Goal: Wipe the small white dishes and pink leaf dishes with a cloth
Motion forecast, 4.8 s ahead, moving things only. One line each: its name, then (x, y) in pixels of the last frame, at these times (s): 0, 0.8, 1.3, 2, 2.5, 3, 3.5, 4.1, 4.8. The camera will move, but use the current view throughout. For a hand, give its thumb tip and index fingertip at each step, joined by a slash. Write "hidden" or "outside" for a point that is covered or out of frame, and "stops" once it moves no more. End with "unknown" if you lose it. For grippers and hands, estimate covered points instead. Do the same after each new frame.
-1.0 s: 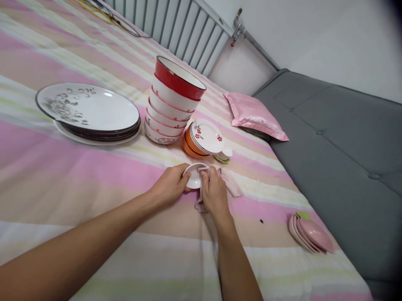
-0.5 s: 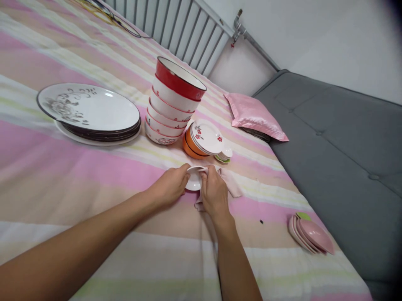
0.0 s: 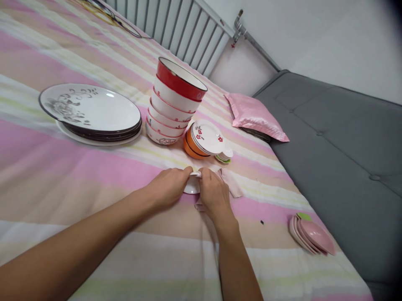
small white dish: (193, 183) (197, 175) (192, 184) (200, 175) (195, 179) (190, 190) (200, 177) (193, 186) (193, 185)
left hand: (185, 181)/(187, 180) (193, 178)/(198, 177) (182, 183)/(185, 186) (200, 182)/(198, 188) (189, 186)/(188, 193) (184, 193)/(181, 201) (198, 183)/(194, 193) (188, 190)/(183, 200) (188, 188)/(186, 195)
right hand: (202, 178)/(199, 178) (209, 171)/(204, 171) (201, 178)/(196, 176) (213, 171)/(207, 171) (207, 173)/(202, 171) (200, 181)/(193, 180) (210, 171)/(206, 173) (202, 177)/(198, 177) (203, 177)/(197, 175)

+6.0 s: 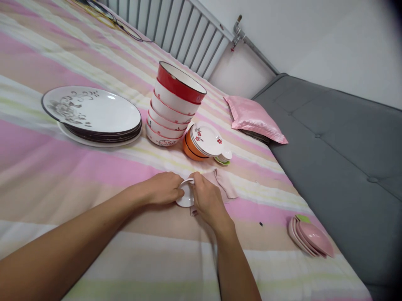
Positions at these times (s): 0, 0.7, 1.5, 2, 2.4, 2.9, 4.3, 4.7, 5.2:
small white dish: (187, 193) (197, 179) (189, 191) (195, 181) (188, 193) (198, 181) (197, 182) (193, 184) (191, 188)
left hand: (179, 193)/(176, 198) (193, 189)/(190, 197) (184, 194)/(177, 200) (191, 187)/(189, 192) (181, 196)/(180, 201) (192, 185)/(192, 189) (190, 184)/(190, 188) (186, 188)/(194, 191) (186, 191)/(191, 194)
right hand: (195, 185)/(189, 185) (206, 173)/(202, 175) (197, 182)/(191, 182) (204, 174)/(200, 175) (196, 184)/(190, 184) (207, 174)/(202, 174) (205, 174)/(201, 172) (203, 176)/(198, 174) (199, 179)/(193, 175)

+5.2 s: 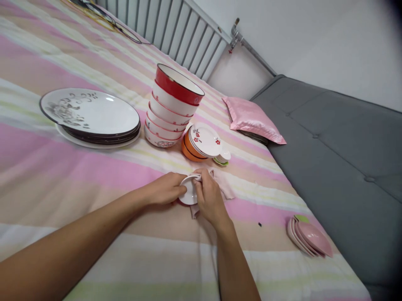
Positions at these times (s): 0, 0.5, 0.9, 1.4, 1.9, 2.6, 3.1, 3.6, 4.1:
small white dish: (190, 189) (190, 179) (192, 175) (192, 171) (194, 174) (195, 182) (195, 181) (196, 180) (196, 185)
pale pink cloth: (221, 186) (202, 199) (208, 192) (197, 200) (197, 201) (202, 197) (198, 204) (204, 191) (205, 184)
left hand: (185, 192)/(189, 195) (187, 183)/(194, 178) (190, 173)/(197, 167) (189, 165)/(196, 166) (192, 165)/(198, 171) (195, 170)/(200, 177) (195, 168)/(201, 177) (194, 168)/(201, 176) (197, 173)/(203, 178)
right hand: (197, 180)/(192, 177) (201, 174)/(201, 169) (217, 171)/(215, 166) (194, 181)/(186, 176) (194, 183)/(185, 180) (203, 177)/(197, 170) (199, 185)/(193, 179) (194, 182)/(188, 179) (205, 176)/(203, 171)

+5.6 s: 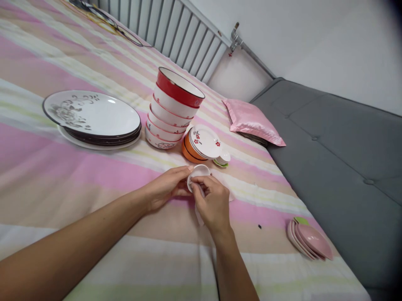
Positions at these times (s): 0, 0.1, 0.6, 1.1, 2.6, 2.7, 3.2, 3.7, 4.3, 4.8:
small white dish: (199, 177) (198, 178) (197, 186) (199, 179) (189, 172) (189, 172) (198, 184) (190, 172) (197, 180) (200, 175)
pale pink cloth: (200, 209) (200, 206) (207, 184) (200, 209) (202, 197) (203, 197) (208, 203) (206, 189) (209, 203) (212, 202)
left hand: (196, 168)/(200, 175) (196, 168)/(201, 175) (198, 173)/(203, 180) (197, 169)/(204, 174) (195, 181)/(191, 162) (195, 181)/(192, 161) (194, 194)/(208, 173) (194, 182)/(192, 161) (193, 188)/(207, 170) (195, 187)/(200, 158)
right hand: (197, 184)/(190, 182) (198, 183)/(191, 179) (208, 178)/(202, 174) (205, 182)/(201, 178) (199, 180)/(195, 175) (199, 180)/(195, 174) (212, 173)/(207, 168) (204, 177)/(198, 171) (208, 173)/(206, 169) (215, 171)/(216, 170)

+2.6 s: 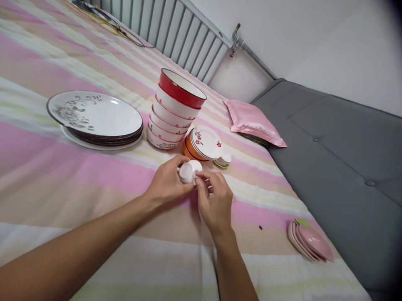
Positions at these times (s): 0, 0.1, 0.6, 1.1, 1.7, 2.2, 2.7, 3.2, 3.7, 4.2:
small white dish: (190, 172) (191, 172) (200, 185) (192, 173) (199, 181) (202, 175) (198, 167) (193, 169) (196, 176) (199, 182)
pale pink cloth: (204, 197) (204, 197) (210, 203) (207, 190) (211, 204) (213, 202) (205, 201) (201, 204) (204, 204) (209, 205)
left hand: (197, 181)/(193, 162) (197, 181)/(194, 162) (196, 194)/(210, 174) (195, 182)/(193, 162) (195, 188)/(209, 171) (196, 188)/(202, 159) (202, 185)/(195, 150) (200, 183)/(197, 155) (201, 190)/(204, 161) (200, 195)/(208, 166)
right hand: (201, 180)/(197, 175) (201, 180)/(197, 175) (213, 174)/(208, 169) (206, 178)/(200, 171) (210, 174)/(208, 170) (217, 172)/(217, 170) (209, 174)/(209, 171) (198, 181)/(194, 176) (205, 179)/(203, 173) (212, 175)/(209, 170)

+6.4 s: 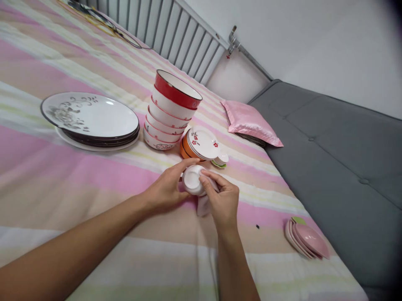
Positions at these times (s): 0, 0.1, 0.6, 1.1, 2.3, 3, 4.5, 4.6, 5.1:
small white dish: (195, 180) (197, 177) (199, 170) (196, 166) (193, 175) (197, 176) (194, 177) (194, 178) (194, 181)
left hand: (196, 192)/(201, 162) (197, 190)/(197, 164) (196, 187)/(195, 160) (192, 172)/(194, 155) (197, 186)/(200, 180) (199, 191)/(201, 184) (198, 186)/(205, 169) (196, 188)/(207, 170) (196, 181)/(204, 169)
right hand: (203, 177)/(202, 171) (206, 175)/(206, 170) (207, 175)/(208, 170) (200, 178)/(200, 173) (199, 178)/(197, 171) (214, 171)/(210, 164) (199, 178)/(196, 168) (201, 177)/(197, 167) (205, 175)/(200, 167)

